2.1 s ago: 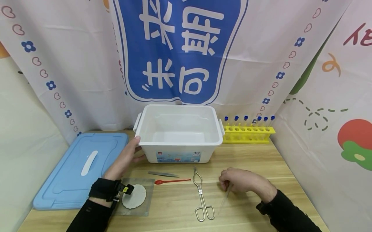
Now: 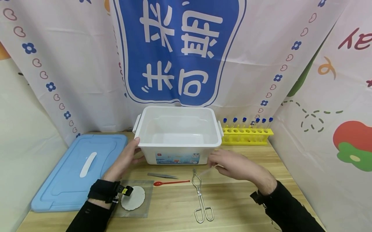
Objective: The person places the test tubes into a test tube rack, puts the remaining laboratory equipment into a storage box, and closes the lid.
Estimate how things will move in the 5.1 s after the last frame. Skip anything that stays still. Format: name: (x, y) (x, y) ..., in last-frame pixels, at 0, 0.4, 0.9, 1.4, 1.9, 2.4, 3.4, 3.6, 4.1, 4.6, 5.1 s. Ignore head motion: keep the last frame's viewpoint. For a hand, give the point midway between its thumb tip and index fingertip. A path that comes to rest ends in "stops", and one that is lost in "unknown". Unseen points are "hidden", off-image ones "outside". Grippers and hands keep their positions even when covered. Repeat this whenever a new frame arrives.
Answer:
clear plastic dropper: (208, 170) (195, 163) (184, 148) (177, 134) (173, 130) (170, 132) hidden hidden hidden hidden hidden
right hand: (208, 167) (198, 161) (187, 147) (179, 135) (173, 129) (169, 129) (171, 139) (173, 144) (172, 144) (171, 143) (168, 127)

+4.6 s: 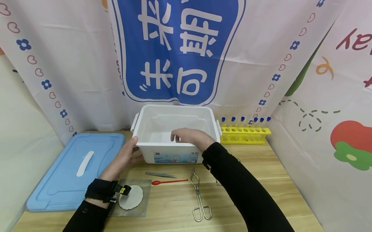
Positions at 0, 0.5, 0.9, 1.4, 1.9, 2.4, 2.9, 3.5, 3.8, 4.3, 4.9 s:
left hand: (134, 135) (134, 134) (134, 135) (134, 134) (134, 134) (134, 134) (134, 135) (134, 134) (132, 134) (123, 128) (137, 133)
right hand: (169, 142) (166, 126) (175, 118) (196, 115) (210, 118) (213, 123) stops

